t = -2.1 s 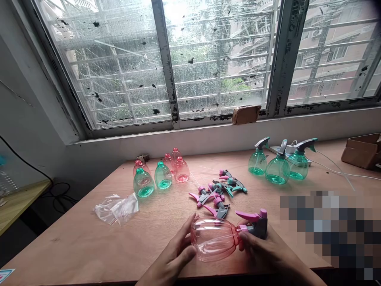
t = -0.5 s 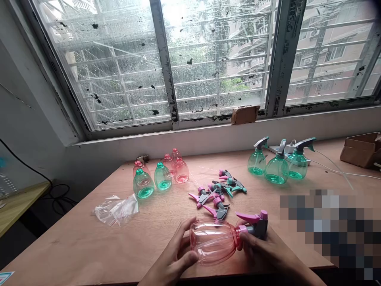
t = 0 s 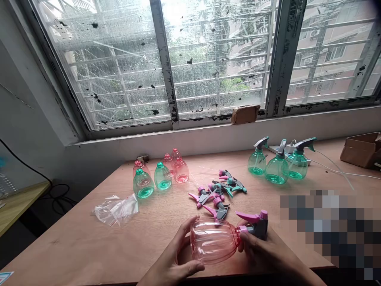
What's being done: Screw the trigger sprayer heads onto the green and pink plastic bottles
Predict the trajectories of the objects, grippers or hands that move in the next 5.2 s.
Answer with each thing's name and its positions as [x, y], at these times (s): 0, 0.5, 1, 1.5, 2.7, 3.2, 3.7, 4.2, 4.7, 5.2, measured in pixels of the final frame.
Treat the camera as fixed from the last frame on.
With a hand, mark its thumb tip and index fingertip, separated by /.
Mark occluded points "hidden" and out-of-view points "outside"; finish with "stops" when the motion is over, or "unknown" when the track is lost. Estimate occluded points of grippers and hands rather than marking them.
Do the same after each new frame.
pink and grey trigger sprayer head: [255, 226] [255, 225] [255, 225] [255, 226] [256, 226] [258, 226] [261, 239] [260, 233] [261, 236] [262, 245]
left hand: [201, 267]/[198, 218] [194, 250]/[197, 218] [201, 270]/[196, 217] [201, 263]/[198, 217] [198, 262]/[192, 214] [199, 259]/[196, 218] [188, 251]/[196, 218] [196, 270]/[192, 213] [201, 271]/[197, 217] [196, 275]/[195, 222]
right hand: [239, 229]/[239, 235] [238, 231]/[237, 234] [238, 229]/[238, 235] [237, 230]/[241, 251] [239, 231]/[239, 243] [238, 232]/[240, 240] [238, 250]/[238, 235] [239, 239]/[239, 234] [238, 245]/[238, 235] [240, 251]/[234, 235]

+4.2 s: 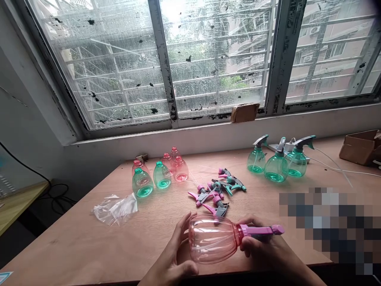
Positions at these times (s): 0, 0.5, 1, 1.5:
pink and grey trigger sprayer head: [260, 231] [261, 234] [262, 243] [261, 235]
left hand: [195, 268]/[191, 212] [200, 269]/[196, 216] [195, 273]/[195, 221] outside/[197, 220]
right hand: [238, 237]/[238, 232] [237, 243]/[237, 233] [240, 249]/[234, 233] [242, 245]/[243, 238]

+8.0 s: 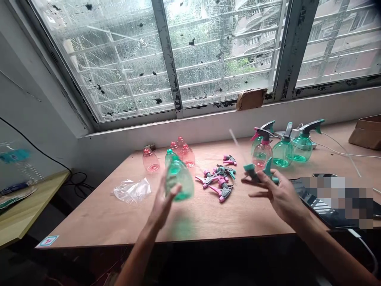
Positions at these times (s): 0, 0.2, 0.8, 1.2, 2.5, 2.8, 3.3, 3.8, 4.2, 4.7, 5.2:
green plastic bottle: [179, 178] [208, 205] [197, 199] [199, 201] [221, 206] [217, 207] [219, 205] [221, 205] [220, 206] stops
green and grey trigger sprayer head: [262, 175] [262, 192] [268, 182] [268, 181] [253, 188] [248, 191] [253, 191] [256, 190] [256, 194] stops
left hand: [178, 182]/[170, 168] [203, 209]/[194, 191] [181, 194]/[192, 191] [185, 195]/[193, 191] [222, 222]/[213, 191] [219, 224]/[208, 192] [219, 227]/[204, 185] [223, 226]/[209, 190] [216, 216]/[207, 188] [216, 222]/[206, 190] [211, 214]/[205, 190]
right hand: [259, 172]/[256, 172] [253, 196]/[255, 193] [269, 187]/[267, 195] [269, 186]/[270, 197] [243, 198]/[246, 197] [241, 202]/[244, 204] [243, 199]/[241, 200] [241, 201]/[247, 209] [241, 204]/[243, 202] stops

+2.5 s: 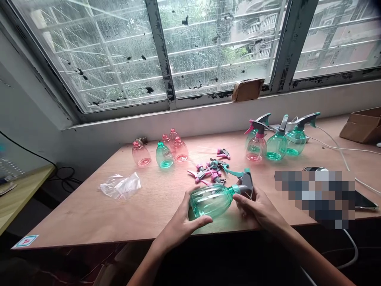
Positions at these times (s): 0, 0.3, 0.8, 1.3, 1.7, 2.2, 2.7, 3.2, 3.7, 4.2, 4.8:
green and grey trigger sprayer head: [243, 184] [238, 187] [243, 187] [247, 186] [246, 190] [248, 190] [248, 191] [248, 192] [250, 193] [250, 197] [248, 194]
left hand: [211, 218]/[203, 186] [207, 220]/[198, 187] [208, 223]/[194, 180] [212, 221]/[199, 185] [205, 212]/[197, 183] [205, 218]/[196, 185] [200, 211]/[195, 185] [196, 206]/[193, 185] [195, 205]/[195, 188] [204, 229]/[195, 184] [200, 213]/[195, 186]
right hand: [233, 194]/[236, 191] [231, 197]/[234, 199] [233, 195]/[231, 195] [231, 197]/[236, 204] [231, 199]/[233, 196] [231, 198]/[232, 197] [232, 199]/[232, 195] [232, 201]/[232, 196] [233, 203]/[233, 198] [233, 208]/[232, 200] [231, 205]/[232, 198]

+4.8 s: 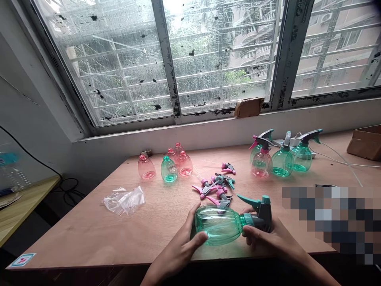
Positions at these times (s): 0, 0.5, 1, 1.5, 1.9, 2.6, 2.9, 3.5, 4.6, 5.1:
left hand: [208, 234]/[202, 202] [214, 252]/[202, 202] [205, 229]/[200, 203] [204, 234]/[202, 203] [210, 242]/[204, 203] [204, 229]/[203, 204] [215, 255]/[203, 201] [212, 246]/[203, 203] [218, 272]/[205, 207] [219, 272]/[204, 205]

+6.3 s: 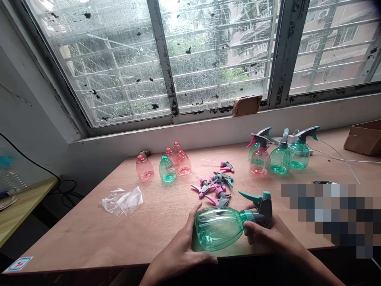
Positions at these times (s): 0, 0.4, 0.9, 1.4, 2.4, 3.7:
left hand: [218, 265]/[203, 202] [210, 239]/[202, 203] [204, 232]/[203, 204] [204, 233]/[201, 204] [213, 252]/[203, 203] [218, 264]/[203, 200]

